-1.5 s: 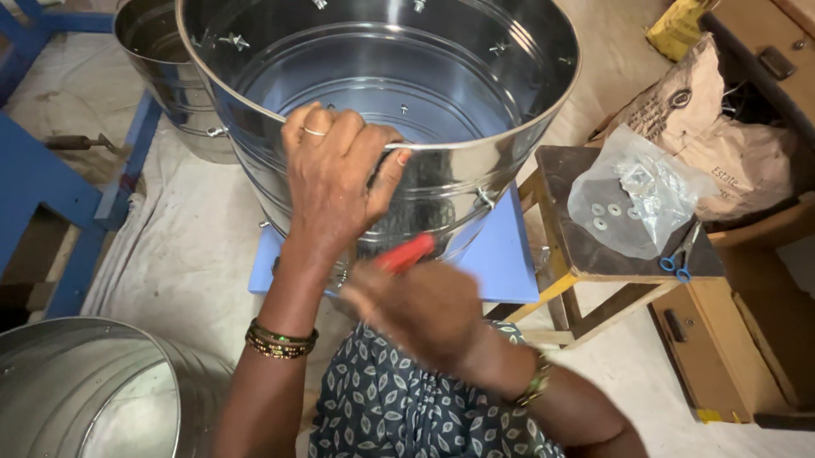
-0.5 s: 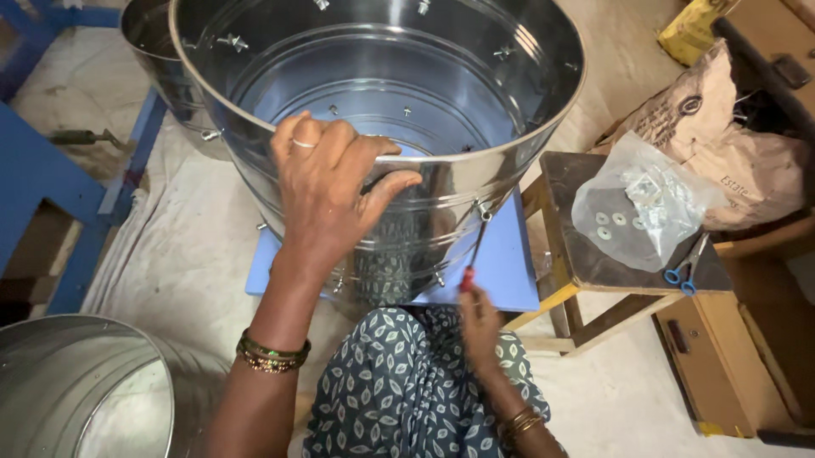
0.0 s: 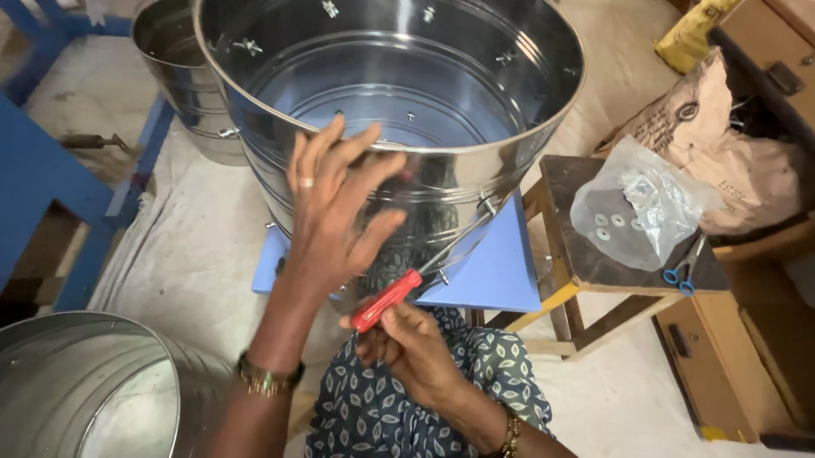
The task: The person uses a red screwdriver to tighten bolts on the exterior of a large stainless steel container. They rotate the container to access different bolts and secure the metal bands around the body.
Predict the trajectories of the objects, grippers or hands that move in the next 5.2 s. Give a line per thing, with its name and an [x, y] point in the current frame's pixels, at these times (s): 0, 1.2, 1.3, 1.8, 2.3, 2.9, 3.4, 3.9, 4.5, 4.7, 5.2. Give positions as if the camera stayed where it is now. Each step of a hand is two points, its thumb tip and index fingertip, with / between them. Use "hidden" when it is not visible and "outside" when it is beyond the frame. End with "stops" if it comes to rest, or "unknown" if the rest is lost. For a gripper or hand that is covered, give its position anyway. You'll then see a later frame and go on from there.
large stainless steel drum with eye bolts: [386, 137] [386, 137] [386, 137] [386, 137] [401, 145] [411, 146] [404, 150] [409, 143] stops
red-handled screwdriver: [419, 274] [589, 144] [590, 144] [710, 110] [558, 257] [620, 238] [566, 199] [504, 249] [469, 236] [446, 222] [487, 231]
left hand: [402, 213]/[393, 164] [352, 241]/[377, 186] [327, 243]/[354, 197] [288, 160]/[239, 80] [346, 195]/[283, 132] [475, 197]/[418, 163] [475, 195]/[419, 159] [427, 290]/[422, 269] [422, 269]/[419, 245] [454, 237]/[439, 200] [456, 298]/[460, 286]
right hand: [394, 312]/[366, 309] [646, 105]/[673, 66] [646, 111]/[672, 71] [792, 98]/[786, 78] [608, 245]/[648, 224] [691, 251]/[690, 239] [631, 179]/[632, 166] [517, 244]/[505, 248] [448, 270]/[456, 266] [461, 246]/[466, 212] [525, 231]/[529, 218]

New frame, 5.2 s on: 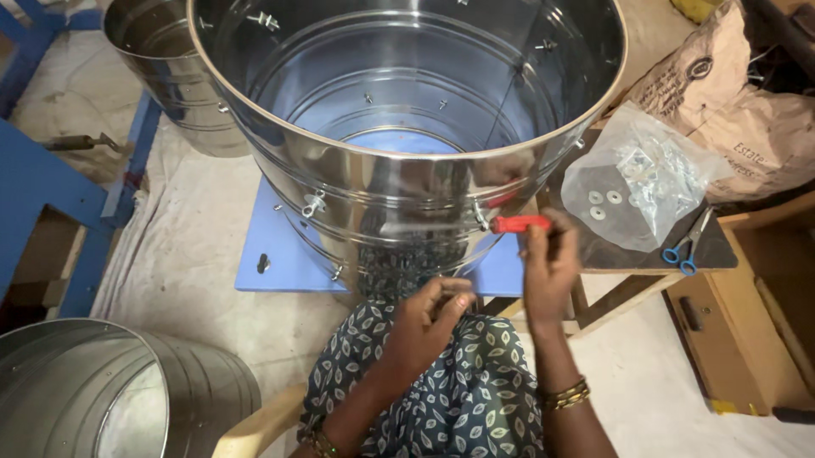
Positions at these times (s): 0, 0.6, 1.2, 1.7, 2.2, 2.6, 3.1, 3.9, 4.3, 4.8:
red-handled screwdriver: [493, 225] [477, 231] [485, 208] [502, 227] [483, 231] [481, 229] [478, 231] [501, 202] [526, 214] [504, 214]
left hand: [462, 298]/[466, 284] [420, 259]/[415, 230] [484, 210]/[484, 163] [416, 284]/[413, 278] [441, 278]/[443, 260] [448, 268]/[450, 256] [408, 263]/[415, 254] [530, 336]/[521, 215] [576, 289]/[555, 179] [507, 287]/[510, 179]
right hand: [534, 225]/[539, 210] [462, 261]/[466, 247] [488, 208]/[488, 186] [557, 225]/[574, 203] [457, 278]/[468, 252] [469, 279]/[468, 251] [537, 196]/[526, 188] [469, 267]/[478, 237] [457, 268]/[456, 252] [513, 207]/[536, 176]

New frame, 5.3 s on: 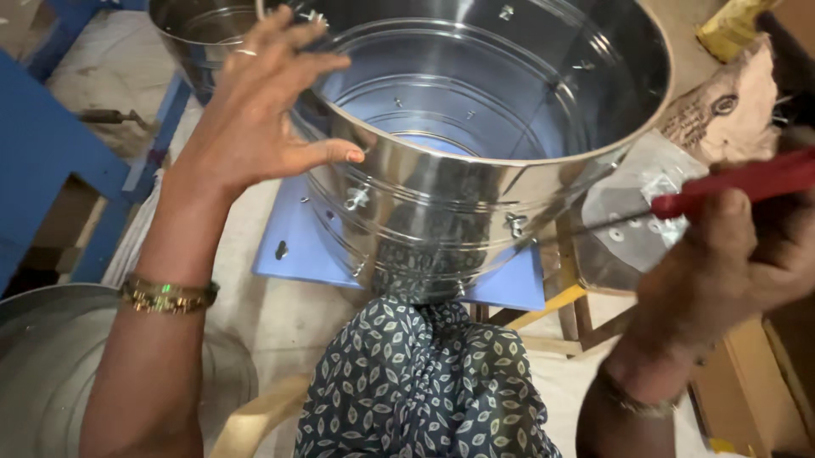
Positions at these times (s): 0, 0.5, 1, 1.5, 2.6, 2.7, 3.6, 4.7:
red-handled screwdriver: [655, 210] [530, 230] [602, 229] [553, 212] [435, 261] [427, 259] [503, 244] [502, 183]
left hand: [356, 156]/[331, 63] [406, 183]/[345, 110] [464, 194]/[425, 120] [454, 245]/[440, 117] [399, 289]/[400, 273] [379, 278]/[373, 262] [455, 300]/[463, 289] [498, 194]/[483, 125]
right hand: [718, 196]/[769, 158] [557, 221]/[572, 199] [667, 213]/[755, 173] [606, 202]/[699, 173] [419, 287]/[418, 276] [408, 292]/[408, 281] [545, 252]/[552, 246] [490, 195]/[508, 146]

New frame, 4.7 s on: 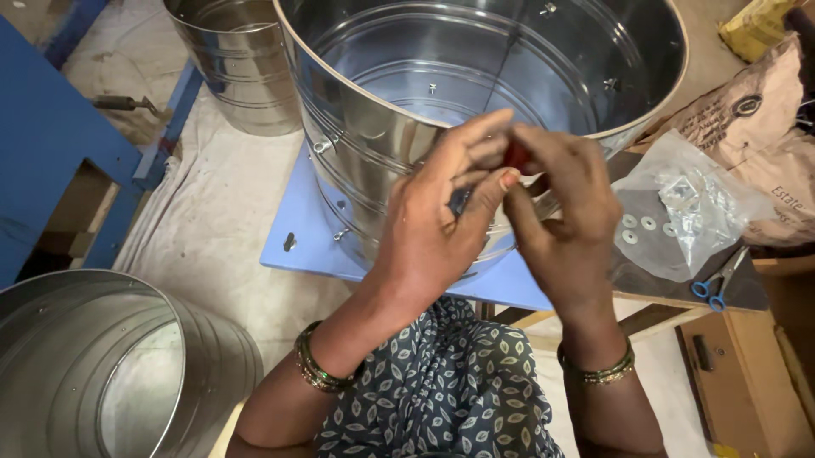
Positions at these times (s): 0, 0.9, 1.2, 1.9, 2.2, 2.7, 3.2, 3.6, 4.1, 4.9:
red-handled screwdriver: [513, 165] [452, 241] [426, 209] [490, 193] [505, 203] [531, 233] [485, 240] [483, 228] [469, 241] [437, 237]
left hand: [508, 175]/[496, 105] [429, 269]/[434, 258] [354, 211]/[344, 189] [481, 148]/[486, 99] [366, 199]/[366, 175] [440, 295]/[446, 284] [510, 260]/[512, 246] [506, 258]/[507, 258] [478, 268]/[467, 256] [409, 260]/[397, 244]
right hand: [500, 178]/[521, 127] [452, 288]/[452, 266] [484, 248]/[482, 229] [507, 180]/[523, 139] [553, 189]/[574, 162] [588, 244]/[610, 229] [505, 285]/[514, 259] [493, 231]/[480, 203] [498, 214]/[475, 192] [521, 231]/[499, 208]

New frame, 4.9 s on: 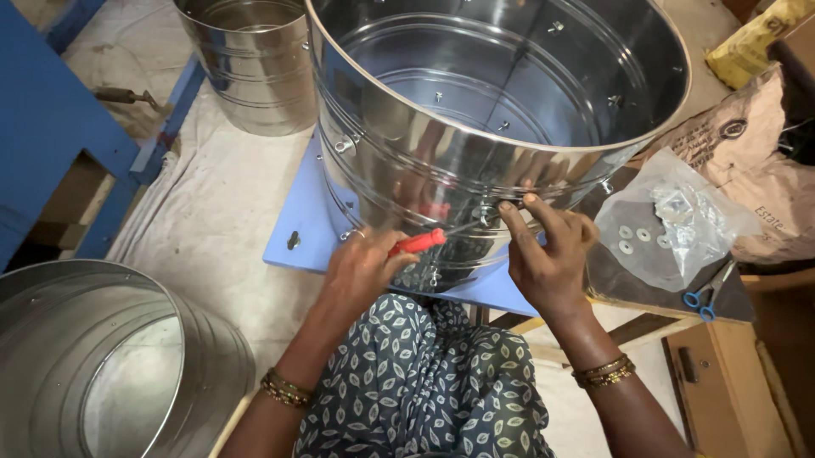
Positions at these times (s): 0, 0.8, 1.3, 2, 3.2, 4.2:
large stainless steel drum with eye bolts: [481, 130] [481, 130] [481, 130] [488, 137] [497, 121] [496, 120]
red-handled screwdriver: [443, 235] [454, 258] [456, 257] [459, 279] [594, 255] [606, 205]
left hand: [415, 257]/[403, 242] [423, 261]/[426, 252] [419, 122]/[409, 76] [325, 153]/[334, 161] [429, 90]/[409, 62] [447, 98]/[443, 96]
right hand: [523, 232]/[505, 209] [444, 265]/[443, 259] [447, 267]/[449, 259] [450, 289]/[448, 273] [579, 238]/[575, 246] [609, 180]/[592, 193]

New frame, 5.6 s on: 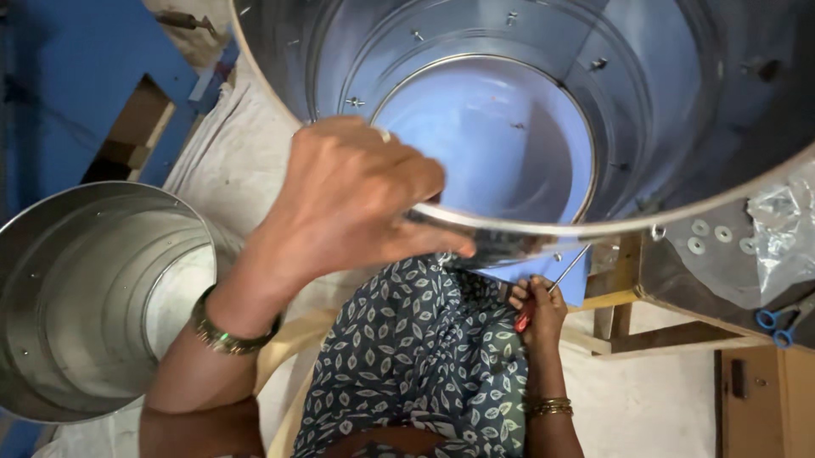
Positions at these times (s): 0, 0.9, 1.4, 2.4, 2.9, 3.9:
large stainless steel drum with eye bolts: [509, 121] [307, 199] [265, 240] [452, 201] [482, 105] [511, 165]
red-handled screwdriver: [540, 300] [597, 293] [642, 278] [425, 140] [375, 127] [458, 90]
left hand: [465, 256]/[409, 201] [79, 374]/[169, 293] [46, 413]/[80, 306] [399, 294]/[430, 245] [425, 250]/[441, 238] [433, 273]/[462, 283]
right hand: [535, 281]/[535, 279] [617, 275]/[586, 273] [679, 246]/[648, 236] [345, 115]/[452, 188] [335, 138]/[407, 158] [396, 116]/[447, 88]

